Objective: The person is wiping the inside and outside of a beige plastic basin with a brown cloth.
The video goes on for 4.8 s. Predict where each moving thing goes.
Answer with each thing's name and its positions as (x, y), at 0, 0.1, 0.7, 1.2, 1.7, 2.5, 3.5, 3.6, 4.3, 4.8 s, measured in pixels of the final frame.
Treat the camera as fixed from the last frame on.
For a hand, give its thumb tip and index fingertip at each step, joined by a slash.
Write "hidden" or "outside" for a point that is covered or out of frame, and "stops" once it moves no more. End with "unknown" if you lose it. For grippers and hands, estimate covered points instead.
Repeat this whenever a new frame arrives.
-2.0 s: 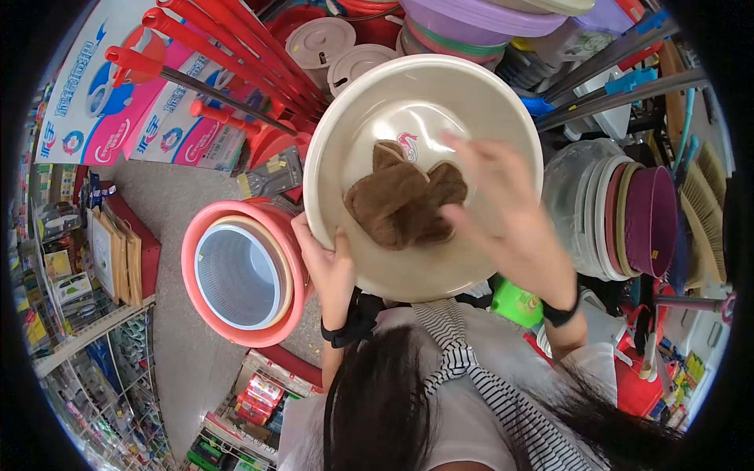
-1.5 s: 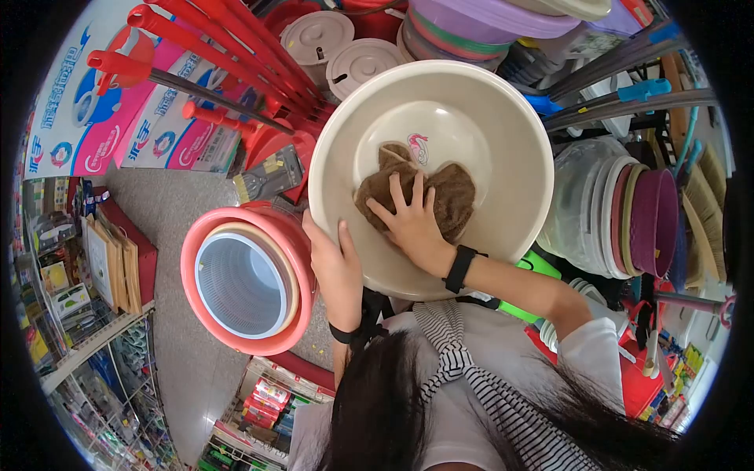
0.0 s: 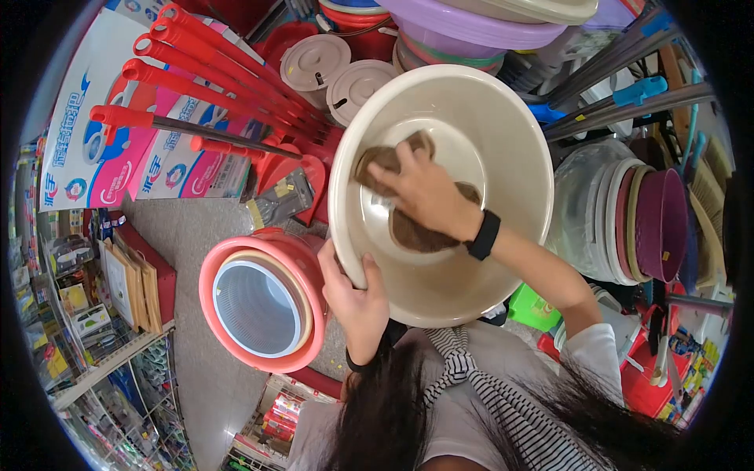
brown cloth: (417, 195) (417, 199) (431, 189) (430, 188) (450, 190) (455, 250) (395, 207) (404, 193) (405, 237) (418, 248)
right hand: (393, 196)/(373, 169) (391, 204)/(371, 172) (413, 170)/(407, 131) (415, 168)/(410, 125) (437, 161)/(442, 125) (464, 228)/(475, 225) (400, 194)/(400, 145) (409, 176)/(411, 129) (399, 234)/(379, 200) (408, 248)/(389, 226)

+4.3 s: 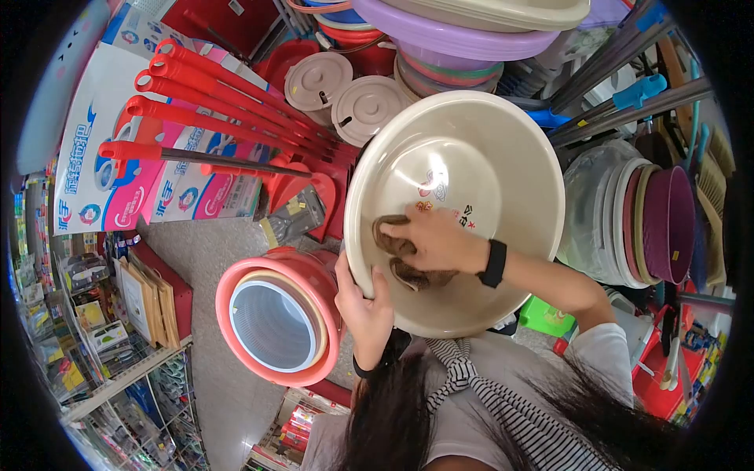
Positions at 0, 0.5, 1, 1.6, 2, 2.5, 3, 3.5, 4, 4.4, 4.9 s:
beige plastic basin: (455, 214) (458, 215) (469, 230) (460, 223) stops
brown cloth: (412, 256) (425, 265) (461, 273) (451, 212) (433, 240) (426, 245) (431, 233) (429, 225) (432, 229) stops
right hand: (407, 252)/(385, 221) (416, 266)/(397, 245) (448, 287)/(432, 276) (438, 194)/(425, 154) (411, 240)/(389, 207) (399, 245)/(386, 203) (413, 217)/(405, 178) (409, 204)/(403, 164) (416, 204)/(409, 168) (413, 225)/(399, 190) (412, 221)/(401, 181)

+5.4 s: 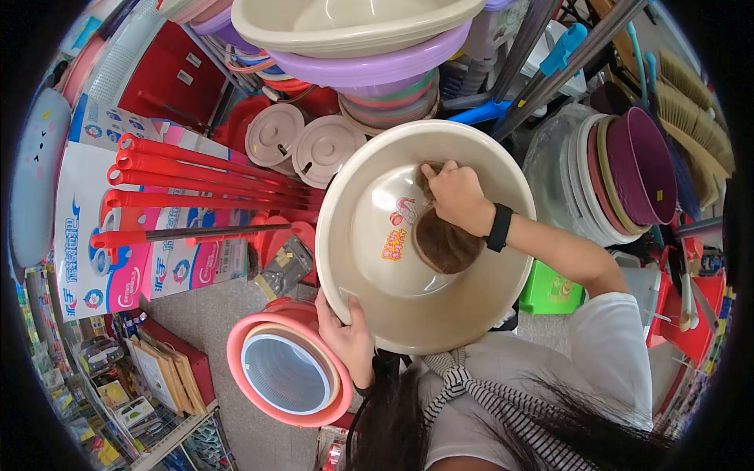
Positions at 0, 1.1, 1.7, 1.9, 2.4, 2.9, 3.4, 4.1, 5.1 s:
beige plastic basin: (425, 237) (428, 242) (430, 240) (426, 244) (433, 245) (435, 242) (434, 246) (434, 249) (431, 263)
brown cloth: (445, 227) (388, 287) (341, 267) (374, 222) (362, 247) (367, 207) (433, 191) (432, 194) (380, 218)
left hand: (353, 298)/(329, 279) (349, 297)/(329, 283) (360, 299)/(339, 282) (358, 302)/(337, 286) (362, 300)/(343, 283) (366, 294)/(347, 274) (367, 295)/(345, 277) (365, 301)/(343, 283) (373, 318)/(352, 313)
right hand: (434, 201)/(422, 168) (390, 283)/(369, 264) (352, 283)/(323, 248) (364, 226)/(342, 191) (362, 262)/(332, 230) (376, 216)/(362, 167) (441, 154)/(442, 115) (440, 158)/(437, 120) (379, 213)/(360, 173)

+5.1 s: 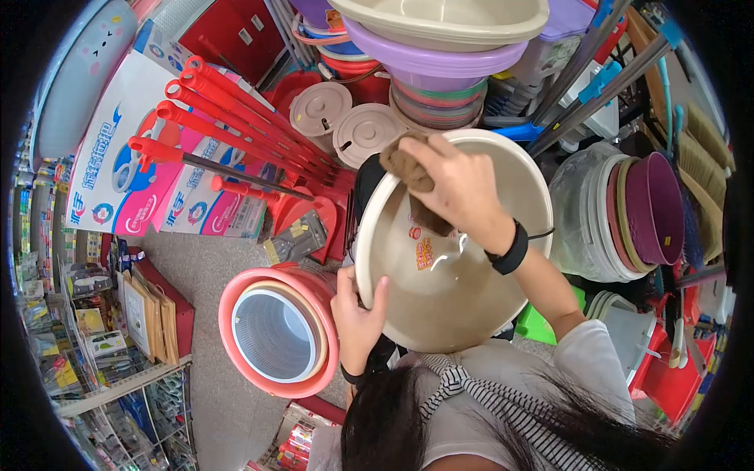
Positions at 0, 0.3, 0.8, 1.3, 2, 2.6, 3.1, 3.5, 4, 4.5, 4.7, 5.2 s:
beige plastic basin: (454, 240) (448, 237) (450, 235) (451, 236) (451, 234) (452, 234) (454, 234) (460, 212) (456, 237) stops
brown cloth: (421, 183) (383, 197) (415, 184) (409, 188) (429, 182) (436, 181) (468, 179) (467, 153) (392, 187) (404, 189) (428, 187) (435, 187)
left hand: (388, 281)/(368, 273) (369, 270)/(357, 264) (371, 272)/(361, 264) (369, 273)/(360, 267) (372, 268)/(363, 263) (373, 270)/(363, 264) (375, 269)/(366, 265) (391, 275)/(373, 267) (378, 276)/(368, 274) stops
right hand: (420, 180)/(413, 138) (389, 227)/(359, 196) (414, 192)/(401, 143) (409, 196)/(388, 157) (428, 180)/(416, 137) (433, 181)/(430, 132) (475, 159)/(481, 123) (463, 129)/(472, 99) (404, 202)/(379, 172) (415, 201)/(398, 161) (428, 189)/(414, 148) (434, 188)/(424, 144)

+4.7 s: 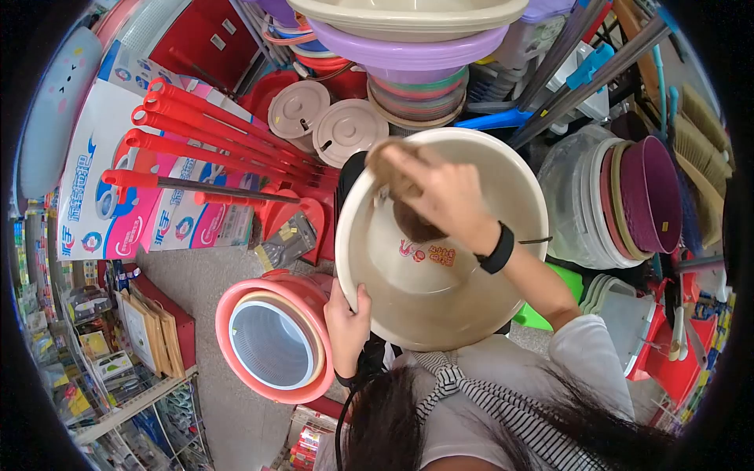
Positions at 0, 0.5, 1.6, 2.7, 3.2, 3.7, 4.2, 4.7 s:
brown cloth: (408, 192) (415, 191) (433, 184) (423, 192) (473, 188) (439, 186) (415, 186) (401, 187)
left hand: (363, 285)/(354, 274) (360, 283)/(353, 274) (362, 278)/(354, 268) (369, 280)/(362, 265) (379, 279)/(369, 267) (383, 299)/(378, 297) (356, 282)/(348, 278) (356, 280)/(348, 278)
right hand: (408, 193)/(389, 152) (414, 191)/(399, 147) (432, 182)/(432, 129) (423, 181)/(412, 139) (485, 153)/(493, 124) (423, 173)/(407, 142) (416, 181)/(404, 138) (413, 201)/(389, 156)

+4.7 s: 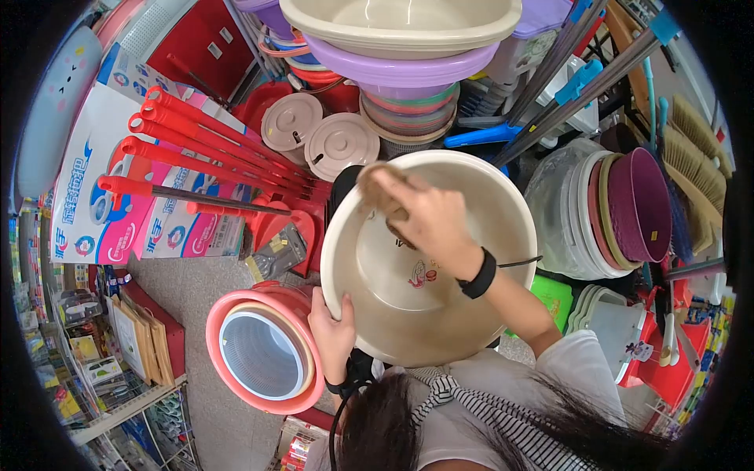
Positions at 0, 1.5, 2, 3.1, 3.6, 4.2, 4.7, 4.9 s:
beige plastic basin: (429, 257) (443, 247) (434, 255) stops
brown cloth: (390, 203) (434, 184) (418, 194) (470, 239) (428, 233) (450, 257) (454, 239) (466, 260)
left hand: (345, 293)/(337, 291) (391, 311)/(378, 290) (349, 289)/(345, 290) (350, 285)/(350, 281) (347, 279)/(345, 277) stops
right hand: (402, 217)/(379, 173) (421, 167)/(412, 142) (424, 191)/(415, 148) (480, 223)/(483, 186) (398, 242)/(386, 207) (428, 298)/(410, 293) (432, 223)/(418, 194) (467, 226)/(466, 213)

